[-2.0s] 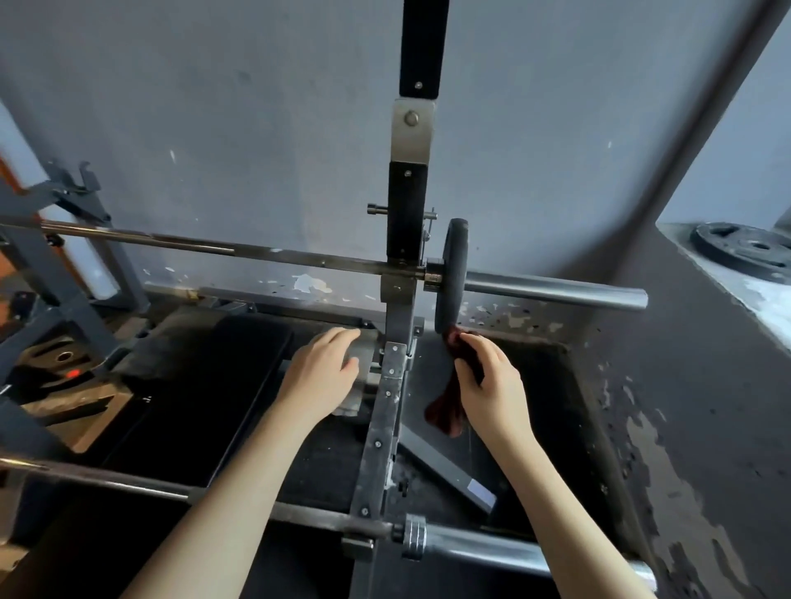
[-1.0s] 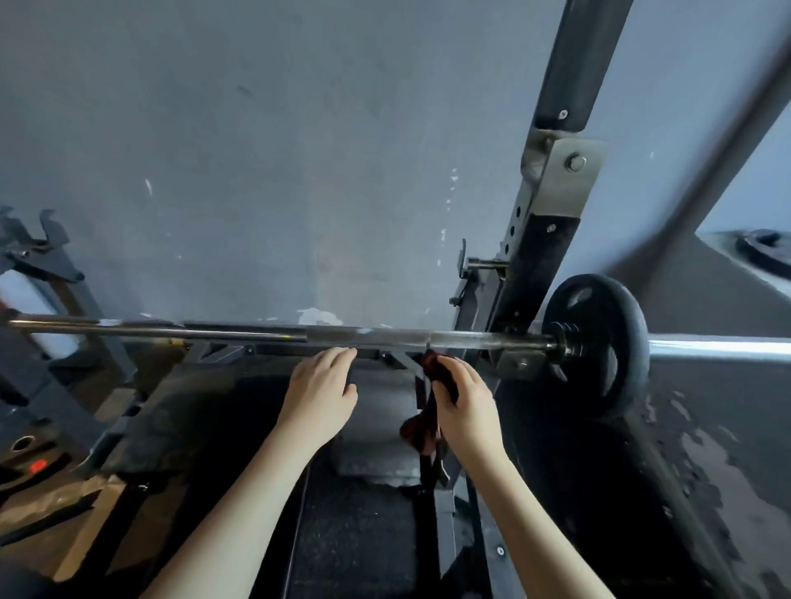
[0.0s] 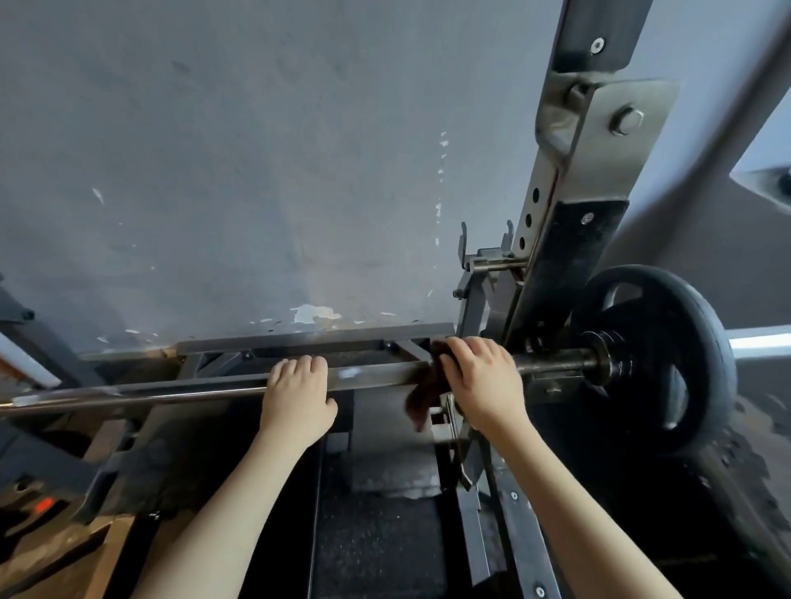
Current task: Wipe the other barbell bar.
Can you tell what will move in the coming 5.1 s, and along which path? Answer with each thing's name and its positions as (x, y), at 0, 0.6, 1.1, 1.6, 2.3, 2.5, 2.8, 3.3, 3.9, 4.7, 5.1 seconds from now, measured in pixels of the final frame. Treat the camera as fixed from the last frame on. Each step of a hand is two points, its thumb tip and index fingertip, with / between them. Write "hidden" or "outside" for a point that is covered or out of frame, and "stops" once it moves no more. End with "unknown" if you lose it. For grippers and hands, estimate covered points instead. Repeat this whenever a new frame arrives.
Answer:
dark red cloth: (429, 385) (484, 334) (451, 361) (447, 364) (452, 353) (506, 348) (454, 358) (491, 351) (458, 357) (476, 350) (473, 350)
left hand: (328, 400)/(318, 376) (322, 427)/(312, 394) (335, 391)/(327, 387) (340, 378)/(327, 371) (336, 398)/(328, 392) (332, 386)/(327, 385) (340, 376)/(330, 373) (316, 409)/(312, 390) (331, 399)/(325, 390) (306, 402)/(311, 390) (336, 396)/(333, 385)
right hand: (451, 352)/(456, 351) (474, 347)/(490, 326) (445, 363)/(449, 353) (444, 367)/(449, 351) (450, 352)/(463, 333) (497, 343)/(506, 335) (449, 364)/(455, 347) (485, 346)/(492, 335) (452, 353)/(458, 346) (466, 346)/(471, 342) (465, 348)/(467, 342)

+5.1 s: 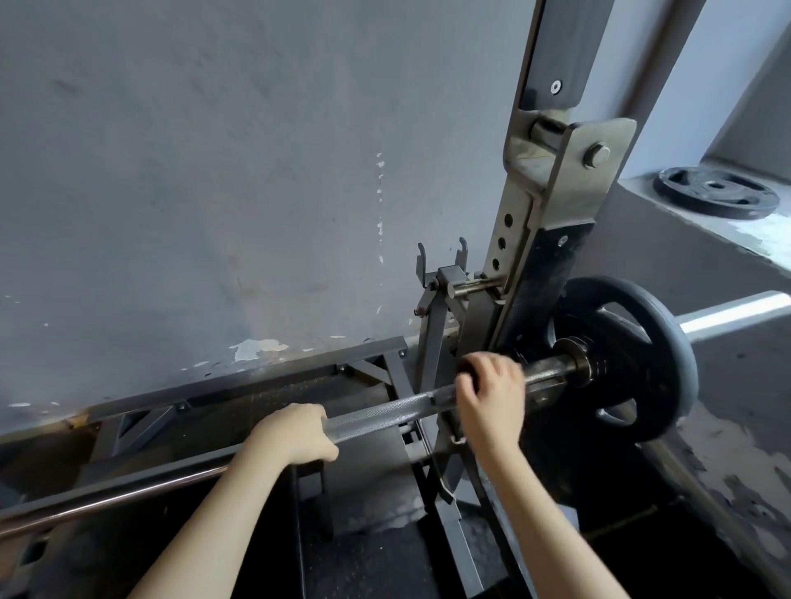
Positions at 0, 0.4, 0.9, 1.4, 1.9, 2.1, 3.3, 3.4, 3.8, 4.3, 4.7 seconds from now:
dark red cloth: (467, 374) (473, 368) (452, 380) (435, 391) (438, 388) (465, 377) (439, 380) (414, 389) (398, 403) (335, 405) (325, 413)
steel barbell with black weight plate: (358, 424) (359, 423) (358, 424) (357, 424) (355, 425) (352, 424) (341, 428) (341, 427) (323, 432) (317, 435) (310, 437)
left hand: (332, 449)/(325, 436) (329, 432)/(321, 428) (302, 447)/(307, 443) (333, 451)/(324, 432) (327, 428)/(316, 425) (314, 467)/(302, 452) (313, 452)/(298, 444) (304, 465)/(292, 453) (300, 450)/(292, 436) (304, 435)/(296, 427) (300, 438)/(292, 431)
right hand: (460, 375)/(458, 367) (469, 365)/(466, 358) (449, 382)/(451, 371) (436, 397)/(430, 380) (439, 396)/(435, 375) (458, 378)/(463, 368) (438, 382)/(441, 369) (405, 395)/(409, 381) (393, 415)/(397, 389) (334, 381)/(343, 394) (325, 392)/(334, 398)

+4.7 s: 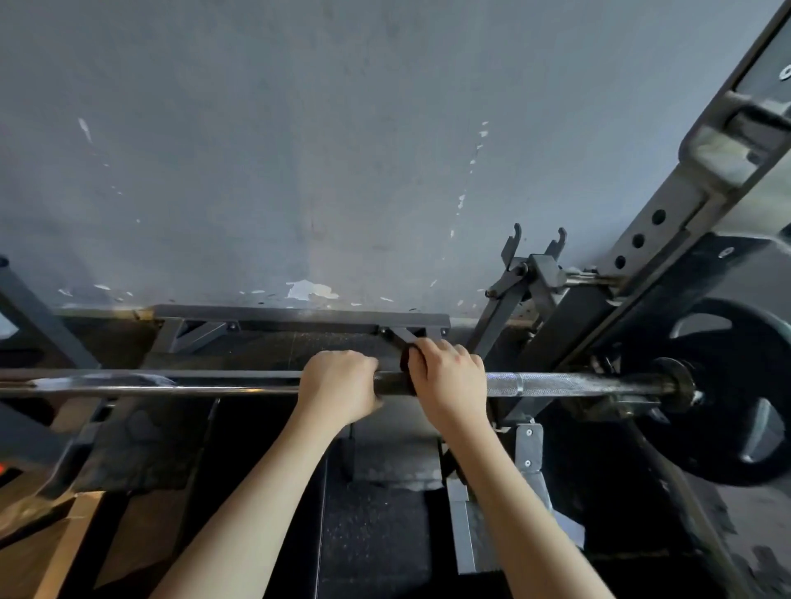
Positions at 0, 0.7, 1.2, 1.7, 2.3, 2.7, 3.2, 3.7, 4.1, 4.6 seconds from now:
dark red cloth: (409, 364) (418, 375) (450, 362) (454, 377) (439, 377) (423, 375) (464, 379) (458, 375) (460, 374) (464, 371)
left hand: (378, 381)/(370, 373) (377, 381)/(368, 377) (387, 389)/(376, 376) (384, 384)/(376, 369) (383, 400)/(368, 390) (377, 380)/(367, 378) (376, 399)/(365, 379) (350, 406)/(352, 392) (372, 392)/(365, 369) (367, 380)/(360, 371)
right hand: (416, 345)/(418, 353) (411, 393)/(417, 373) (458, 362)/(459, 349) (445, 371)/(453, 352) (439, 388)/(438, 367) (420, 380)/(421, 363) (471, 379)/(471, 359) (473, 374)/(475, 351) (481, 372)/(481, 359) (476, 371)/(475, 366)

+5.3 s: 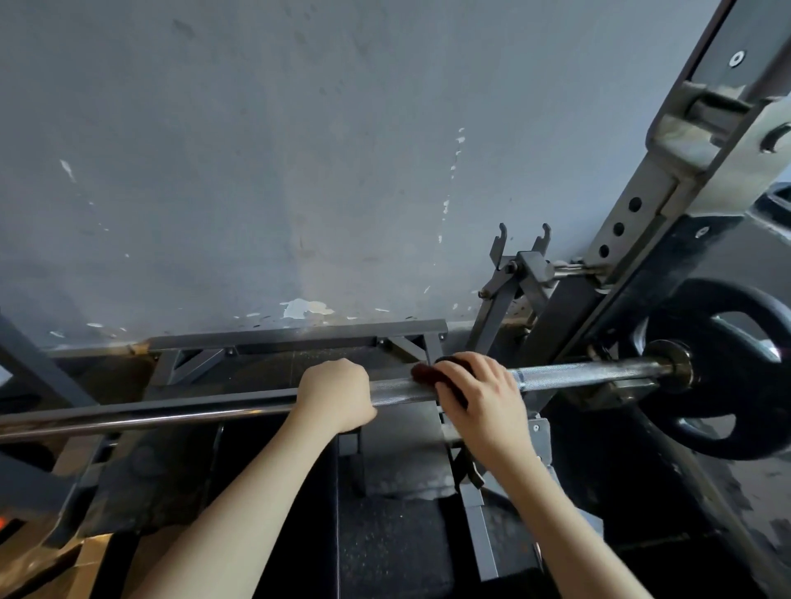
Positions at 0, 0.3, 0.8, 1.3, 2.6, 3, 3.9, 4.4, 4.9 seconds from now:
dark red cloth: (436, 378) (442, 373) (405, 381) (407, 379) (425, 382) (410, 378) (445, 367) (440, 371) (426, 378)
left hand: (365, 399)/(355, 396) (345, 411)/(348, 398) (376, 403)/(362, 392) (341, 422)/(352, 408) (372, 390)/(363, 385) (374, 389)/(363, 384) (356, 427)/(357, 408) (382, 403)/(371, 384) (376, 395)/(365, 389)
right hand: (442, 380)/(438, 368) (450, 373)/(444, 369) (407, 390)/(404, 374) (413, 387)/(408, 372) (432, 407)/(427, 385) (415, 380)/(418, 373) (456, 366)/(454, 368) (449, 373)/(447, 366) (440, 377)/(438, 375)

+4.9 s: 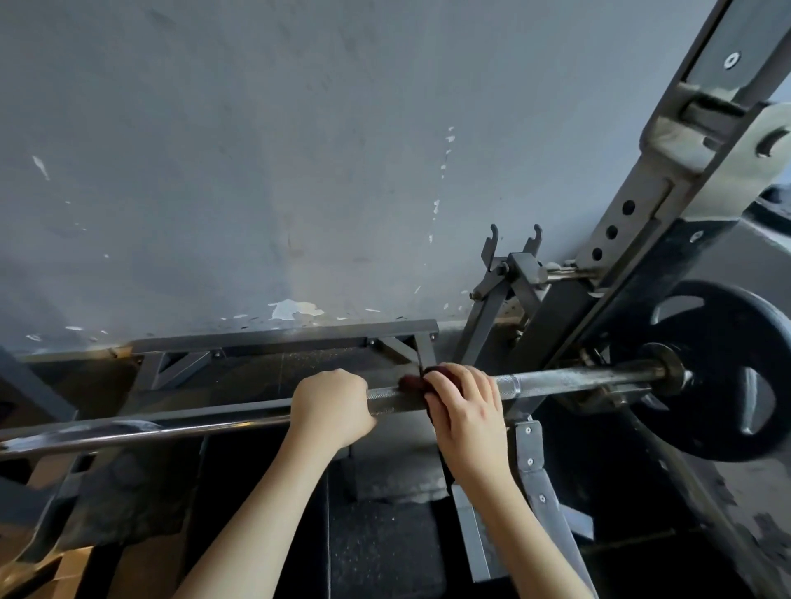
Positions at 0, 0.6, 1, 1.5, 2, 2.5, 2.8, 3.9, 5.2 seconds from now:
dark red cloth: (418, 385) (408, 373) (411, 378) (402, 381) (409, 374) (406, 375) (406, 375) (402, 385) (393, 416)
left hand: (367, 403)/(355, 397) (368, 401)/(355, 393) (367, 401)/(354, 396) (366, 399)/(350, 395) (352, 368)/(333, 390) (345, 367)/(329, 395) (344, 367)/(326, 400) (339, 371)/(322, 413) (336, 370)/(322, 413)
right hand: (433, 385)/(430, 382) (416, 348)/(420, 363) (405, 363)/(410, 364) (408, 349)/(417, 369) (414, 338)/(418, 353) (398, 348)/(406, 364) (411, 342)/(416, 356) (410, 344)/(416, 364) (389, 351)/(403, 379)

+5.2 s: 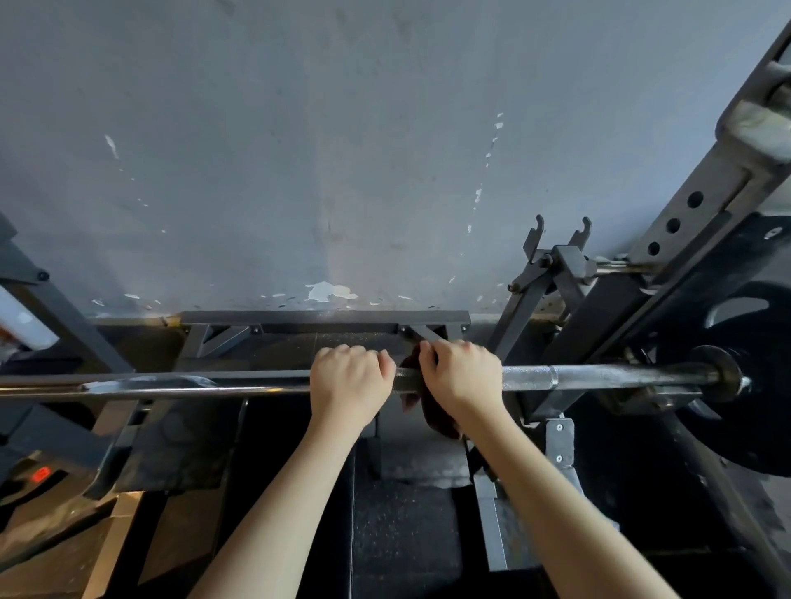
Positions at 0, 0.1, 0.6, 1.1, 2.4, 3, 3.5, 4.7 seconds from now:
dark red cloth: (426, 398) (433, 383) (425, 365) (505, 358) (514, 367) (443, 365) (428, 368) (376, 364)
steel barbell with black weight plate: (405, 380) (405, 379) (405, 377) (417, 382) (417, 381) (406, 381) (406, 380) (344, 383)
left hand: (374, 349)/(359, 389) (375, 350)/(358, 390) (372, 342)/(359, 382) (374, 350)/(362, 383) (377, 350)/(364, 387) (374, 350)/(362, 385) (373, 351)/(361, 386) (313, 408)/(312, 375)
right hand: (427, 334)/(439, 363) (430, 319)/(438, 350) (428, 311)/(437, 345) (510, 316)/(531, 307) (520, 302)/(510, 319) (430, 362)/(446, 347) (429, 355)/(432, 342) (378, 370)/(383, 349)

